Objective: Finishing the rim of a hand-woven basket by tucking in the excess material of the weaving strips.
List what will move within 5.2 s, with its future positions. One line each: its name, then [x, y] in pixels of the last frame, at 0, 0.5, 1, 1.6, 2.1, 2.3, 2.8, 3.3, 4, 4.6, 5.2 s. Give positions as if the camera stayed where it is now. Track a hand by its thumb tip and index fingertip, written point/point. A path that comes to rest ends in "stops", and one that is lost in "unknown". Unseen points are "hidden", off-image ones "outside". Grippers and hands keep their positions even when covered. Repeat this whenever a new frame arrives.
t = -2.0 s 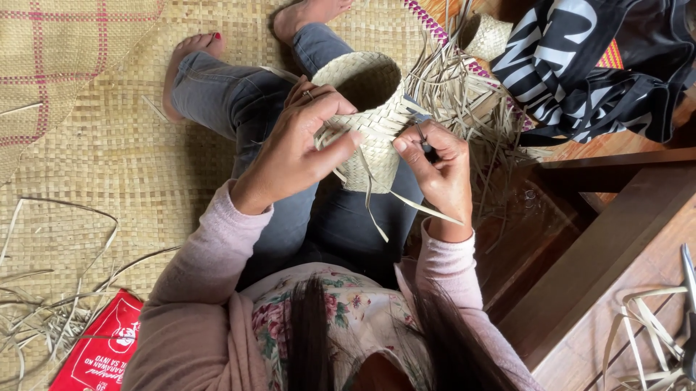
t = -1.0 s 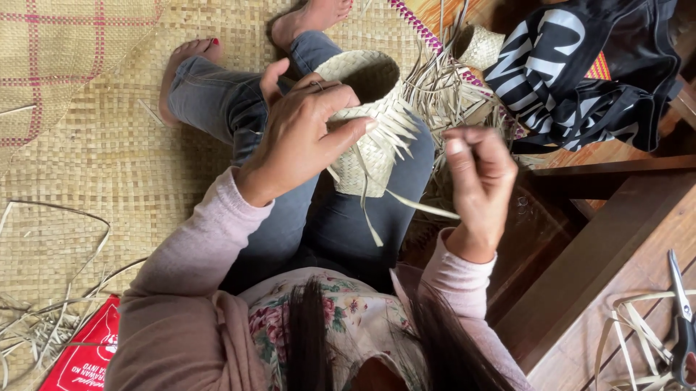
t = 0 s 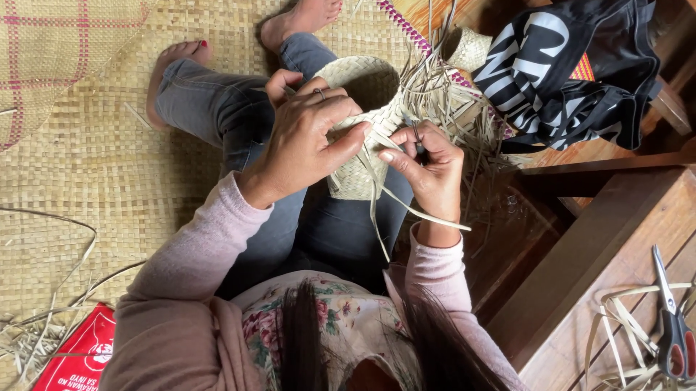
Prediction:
woven straw basket with loose strip ends: [361, 126] [360, 125] [360, 120] [352, 117] [356, 120] [355, 120] [356, 123] [347, 130] [351, 128] stops
small dark metal weaving tool: [420, 150] hidden hidden hidden hidden hidden hidden [401, 157] [395, 161] stops
left hand: [368, 124]/[356, 128] [365, 110]/[358, 122] [366, 115]/[371, 119] [357, 119]/[366, 101] [359, 106]/[372, 108] [364, 110]/[378, 97] [373, 124]/[385, 94] [361, 129]/[377, 90] [361, 158]/[351, 131] [357, 140]/[348, 117] [353, 143]/[348, 134]
right hand: [377, 157]/[390, 142] [418, 138]/[419, 130] [388, 168]/[377, 139] [457, 129]/[471, 107] [394, 158]/[378, 129] [396, 163]/[380, 129] [400, 167]/[390, 141] [379, 152]/[382, 139] [375, 148]/[374, 143] [370, 144]/[367, 140] [373, 143]/[370, 139]

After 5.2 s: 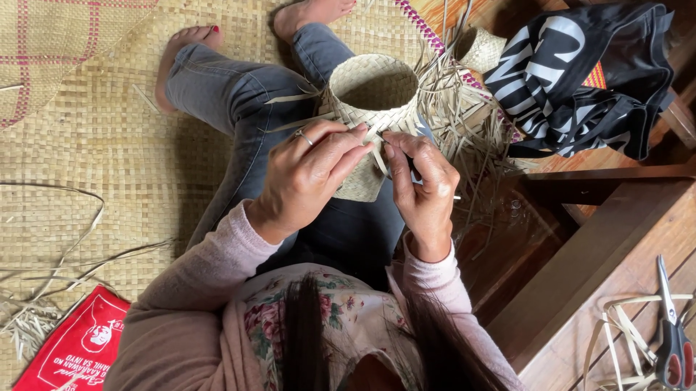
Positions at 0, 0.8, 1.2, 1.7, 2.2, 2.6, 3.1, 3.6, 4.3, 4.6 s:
small dark metal weaving tool: [408, 163] [399, 151] [401, 154] [405, 156] [418, 148] [413, 160] stops
left hand: [369, 141]/[365, 133] [365, 139]/[366, 133] [368, 128]/[374, 118] [371, 129]/[376, 95] [370, 121]/[364, 108] [376, 123]/[368, 117] [383, 138]/[375, 133] [381, 136]/[382, 134] [377, 147]/[382, 134] [378, 146]/[380, 136]
right hand: [388, 143]/[385, 138] [389, 142]/[405, 98] [393, 151]/[399, 106] [393, 159]/[408, 103] [395, 144]/[410, 133] [380, 151]/[390, 146] [377, 157]/[390, 151] [387, 150]/[391, 154] stops

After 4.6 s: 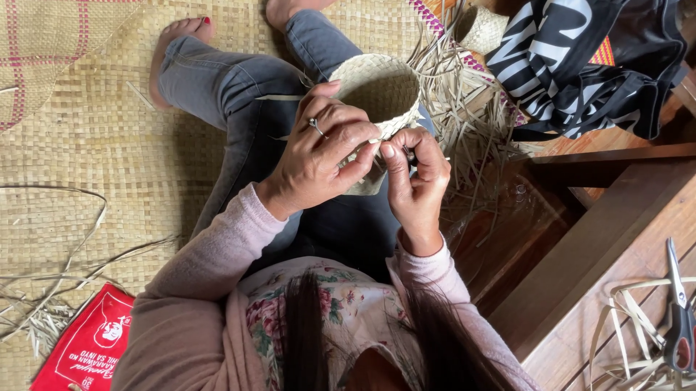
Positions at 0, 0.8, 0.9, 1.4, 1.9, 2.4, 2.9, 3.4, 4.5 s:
small dark metal weaving tool: [410, 156] [414, 149] [416, 150] [415, 142] [416, 138] [417, 136] [415, 134] [417, 134] [415, 126]
left hand: [375, 139]/[376, 129] [364, 130]/[370, 115] [368, 131]/[369, 117] [365, 120]/[359, 110] [367, 115]/[361, 111] [362, 114]/[366, 100] [356, 119]/[360, 103] [353, 114]/[352, 106] [361, 95]/[364, 103]
right hand: [384, 145]/[389, 151] [387, 139]/[392, 147] [387, 137]/[392, 147] [391, 133]/[395, 137] [393, 129]/[397, 136] [394, 128]/[398, 132] [392, 128]/[396, 132] [394, 127]/[399, 133] [393, 121]/[396, 127]

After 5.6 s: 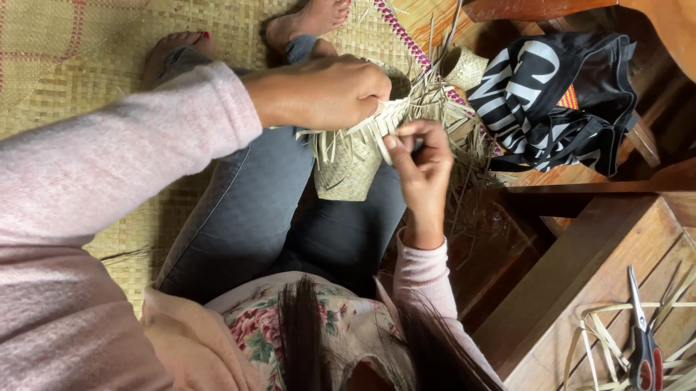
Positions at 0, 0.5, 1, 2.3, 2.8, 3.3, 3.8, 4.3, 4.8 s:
small dark metal weaving tool: [416, 144] [423, 121] [420, 114] hidden hidden hidden [413, 168] [406, 161] [406, 156]
left hand: [364, 98]/[356, 118] [373, 117]/[376, 114] [367, 113]/[377, 114] [392, 117]/[402, 108] [381, 112]/[396, 108] [379, 115]/[403, 103] [367, 96]/[402, 87] [373, 139]/[371, 139] [386, 149]/[378, 139]
right hand: [387, 139]/[400, 130] [398, 130]/[402, 112] [398, 125]/[411, 90] [413, 168]/[408, 135] [401, 166]/[392, 132] [406, 170]/[393, 130] [388, 146]/[389, 132] [388, 150]/[393, 142] [390, 146]/[386, 133]

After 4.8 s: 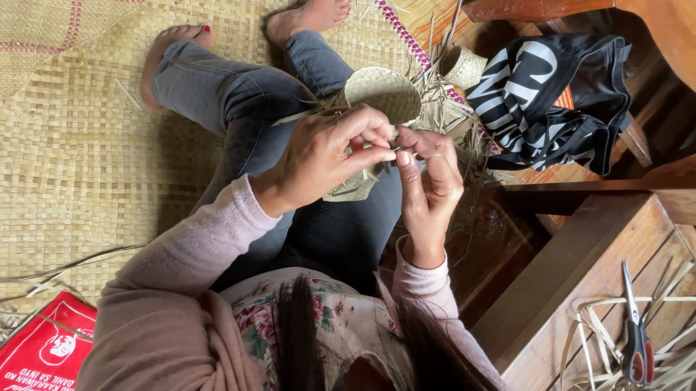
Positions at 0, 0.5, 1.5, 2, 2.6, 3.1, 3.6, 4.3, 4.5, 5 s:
small dark metal weaving tool: [413, 159] [409, 158] [400, 155] [404, 163] [390, 167] [390, 170] [390, 175] [403, 163] [433, 154] [422, 161]
left hand: [394, 151]/[387, 141] [393, 152]/[392, 151] [352, 132]/[359, 125] [355, 138]/[357, 130] [352, 143]/[343, 140] [346, 138]/[348, 150] [353, 146]/[359, 147] [372, 136]/[391, 130] [381, 124]/[391, 127] [390, 135]/[399, 131]
right hand: [397, 149]/[394, 135] [402, 151]/[400, 157] [370, 134]/[383, 113] [368, 146]/[395, 131] [358, 166]/[389, 163] [365, 175]/[393, 170] [373, 177]/[393, 172] [384, 174]/[400, 163] [453, 142]/[465, 147] [387, 147]/[401, 131]

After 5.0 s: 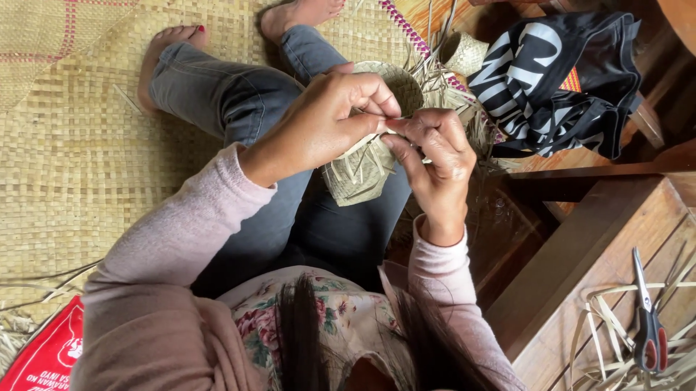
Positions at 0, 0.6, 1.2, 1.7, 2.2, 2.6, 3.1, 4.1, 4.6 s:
small dark metal weaving tool: [416, 150] [413, 136] [408, 152] [405, 164] stops
left hand: [381, 125]/[390, 121] [378, 115]/[397, 115] [388, 136]/[385, 133] [366, 142]/[367, 145] [373, 147]/[371, 148] [357, 135]/[370, 116] [356, 142]/[363, 109] [363, 139]/[355, 125] [361, 144]/[358, 127]
right hand: [380, 137]/[393, 120] [396, 135]/[391, 129] [391, 143]/[398, 138] [369, 158]/[384, 154] [374, 157]/[380, 155] [377, 149]/[382, 153] [370, 154]/[376, 157] [370, 147]/[373, 156] [370, 148]/[376, 156]

